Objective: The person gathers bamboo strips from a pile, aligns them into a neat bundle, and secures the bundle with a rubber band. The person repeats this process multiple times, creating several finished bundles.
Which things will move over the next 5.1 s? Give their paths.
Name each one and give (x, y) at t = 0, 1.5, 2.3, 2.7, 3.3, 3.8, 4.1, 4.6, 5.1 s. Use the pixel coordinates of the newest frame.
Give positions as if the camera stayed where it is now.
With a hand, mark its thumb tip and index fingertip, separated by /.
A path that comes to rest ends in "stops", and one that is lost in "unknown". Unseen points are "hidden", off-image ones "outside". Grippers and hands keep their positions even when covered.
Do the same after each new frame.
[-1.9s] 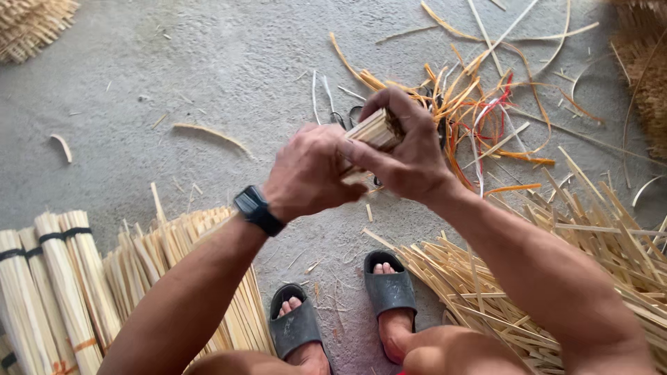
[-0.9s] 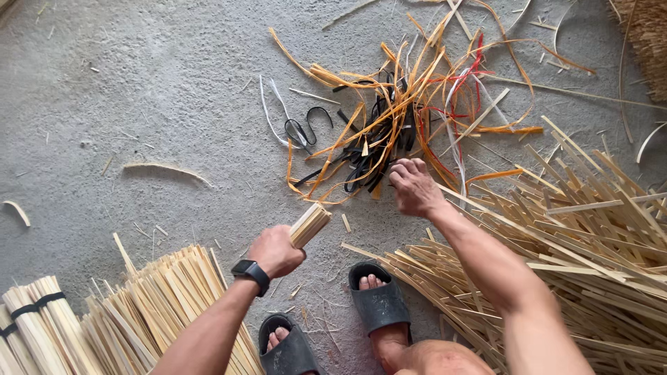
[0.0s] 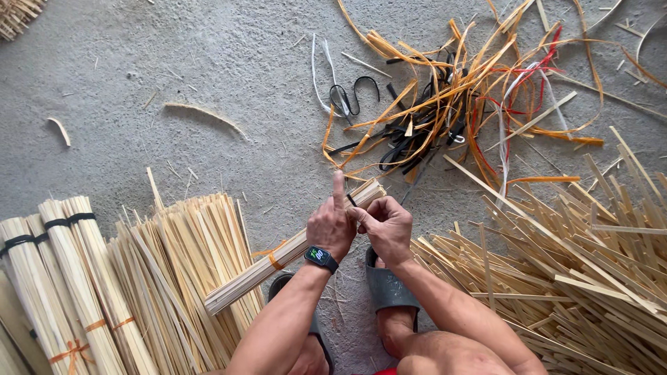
bamboo strip bundle with orange tie: (292, 250) (297, 256) (313, 272) (302, 254) (303, 264) (304, 259) (300, 257) (297, 253) (310, 264)
black rubber band: (351, 200) (355, 217) (379, 243) (360, 217) (364, 228) (360, 220) (357, 216) (352, 216) (368, 228)
left hand: (352, 208)/(334, 173) (353, 229)/(354, 211) (385, 256)/(375, 238) (368, 233)/(357, 222) (369, 247)/(364, 236) (374, 229)/(362, 195) (369, 219)/(353, 188) (358, 223)/(343, 200) (374, 238)/(360, 217)
right hand: (354, 209)/(366, 213) (390, 240)/(386, 245) (377, 212)/(373, 214) (394, 251)/(390, 258) (393, 238)/(391, 243) (401, 265)/(402, 261) (412, 286)/(413, 282) (413, 249)/(418, 254) (384, 252)/(392, 250)

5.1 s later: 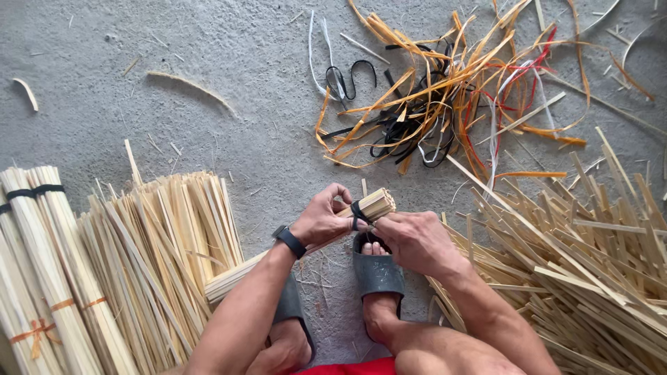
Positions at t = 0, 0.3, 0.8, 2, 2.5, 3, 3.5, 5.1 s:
bamboo strip bundle with orange tie: (297, 248) (295, 243) (295, 244) (293, 112) (306, 138) (292, 134) (260, 102) (52, 234)
black rubber band: (359, 214) (353, 207) (352, 206) (296, 115) (308, 165) (293, 155) hidden hidden
left hand: (364, 224)/(350, 203) (360, 218)/(343, 197) (353, 217)/(340, 195) (325, 167)/(318, 156) (317, 166)/(309, 160) (317, 162)/(309, 149) (292, 130)/(286, 118) (76, 259)/(45, 260)
right hand: (374, 238)/(382, 236) (359, 226)/(369, 230) (363, 222)/(369, 226) (240, 157)/(252, 134) (254, 173)/(255, 150) (256, 164)/(249, 151) (320, 176)/(319, 168) (339, 252)/(342, 253)

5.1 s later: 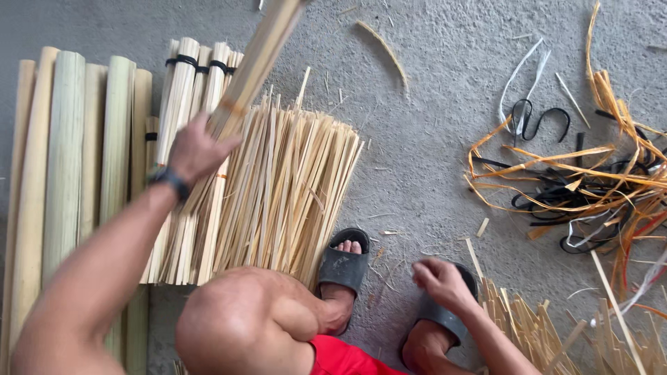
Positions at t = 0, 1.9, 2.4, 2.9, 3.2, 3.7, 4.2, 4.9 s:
right hand: (416, 266)/(414, 268) outside outside outside outside outside outside outside

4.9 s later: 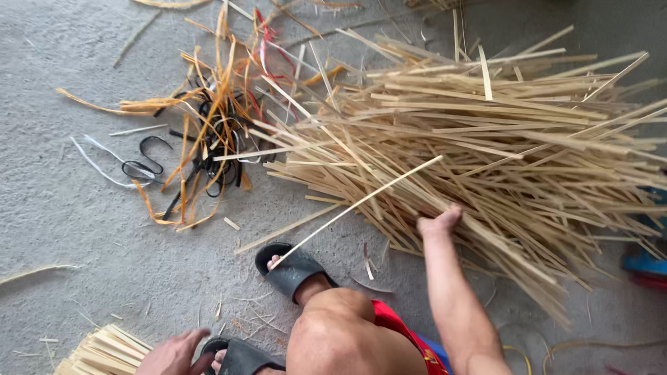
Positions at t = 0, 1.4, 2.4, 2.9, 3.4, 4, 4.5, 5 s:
bunch of loose bamboo strips: (427, 203) (304, 211) (299, 195) (281, 228) (208, 230) (185, 249) (174, 274) (21, 368)
red plastic string: (263, 50) (263, 50) outside (216, 20) (305, 44) (211, 200) (279, 99) outside
white plastic string: (273, 78) (273, 78) (219, 49) (253, 60) (291, 73) (232, 76) (271, 58) (300, 45)
left hand: (212, 353)/(208, 324) (326, 221)/(322, 202) (355, 232)/(351, 231) (307, 238)/(306, 233) (187, 212)/(200, 205) (202, 245)/(197, 235) (170, 267)/(167, 252) outside
right hand: (457, 202)/(444, 192) (357, 141)/(385, 82) outside unknown

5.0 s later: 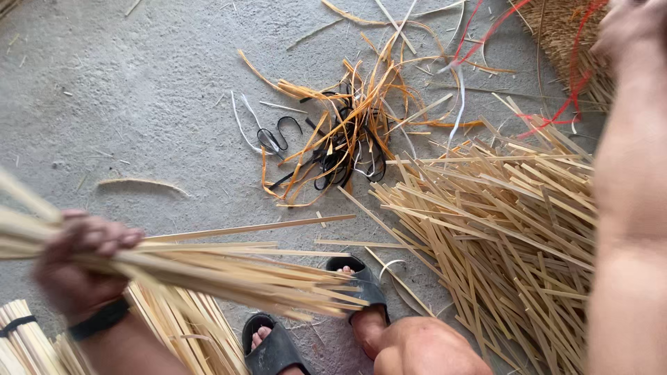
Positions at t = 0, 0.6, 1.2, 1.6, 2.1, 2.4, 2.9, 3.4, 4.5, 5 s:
bunch of loose bamboo strips: (130, 258) (88, 265) (130, 251) (143, 232) (173, 182) (205, 213) (219, 218) (234, 221) (319, 221) (326, 220)
red plastic string: (542, 73) (498, 100) (478, 82) stops
white plastic string: (459, 94) (454, 97) (603, 63) (547, 138) (500, 136) stops
left hand: (76, 226)/(79, 238) (50, 247)/(45, 254) (138, 239)/(104, 213) (192, 223)/(179, 219) (257, 206)/(253, 202) (267, 233)/(237, 194) (269, 225)/(253, 205) (273, 234)/(227, 192) (344, 266)/(329, 241) (345, 269)/(346, 261)
right hand: outside (471, 116)/(466, 120) outside (586, 139)/(576, 143) (330, 219)/(325, 128) (195, 280)/(165, 195) (212, 274)/(192, 207) (221, 274)/(198, 209) (305, 188)/(293, 155) (327, 162)/(351, 145)

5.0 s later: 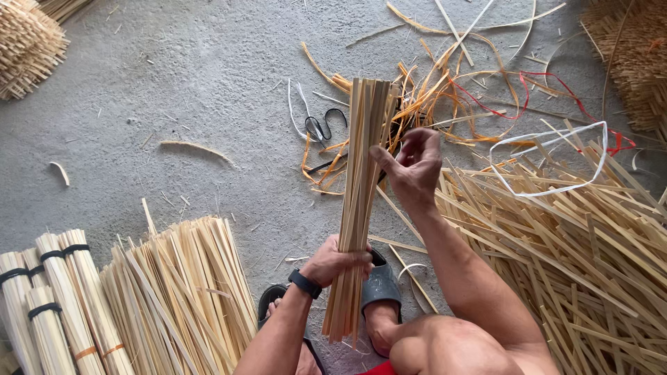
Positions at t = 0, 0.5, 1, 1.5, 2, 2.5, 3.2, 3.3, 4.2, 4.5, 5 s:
bunch of loose bamboo strips: (357, 208) (338, 214) (332, 202) (334, 188) (320, 183) (282, 178) (287, 175) (287, 173) (318, 160) (273, 162) (201, 134)
single bamboo strip: (384, 146) (392, 172) (406, 216) (416, 230) (416, 230) (416, 230) hidden hidden hidden hidden hidden
small handful of bamboo strips: hidden hidden hidden hidden hidden (497, 316) (474, 298) (476, 299) (340, 172) (290, 173) (211, 133)
left hand: (367, 258)/(369, 251) (352, 248)/(360, 246) (351, 243)/(352, 233) (355, 228)/(359, 208) (341, 210)/(343, 199) (310, 201)/(304, 189) (321, 207)/(315, 195) (321, 207)/(316, 193) (370, 218)/(363, 186) (331, 213)/(322, 181) (269, 178)/(243, 138)
right hand: (370, 149)/(396, 138) (393, 156)/(399, 157) (407, 214)/(404, 212) (368, 268)/(366, 267) (387, 259)/(394, 254) (464, 330)/(515, 302) (467, 314)/(477, 285) (469, 311)/(476, 290) (337, 180)/(335, 153) (335, 157)/(342, 123) (184, 190)/(187, 86)

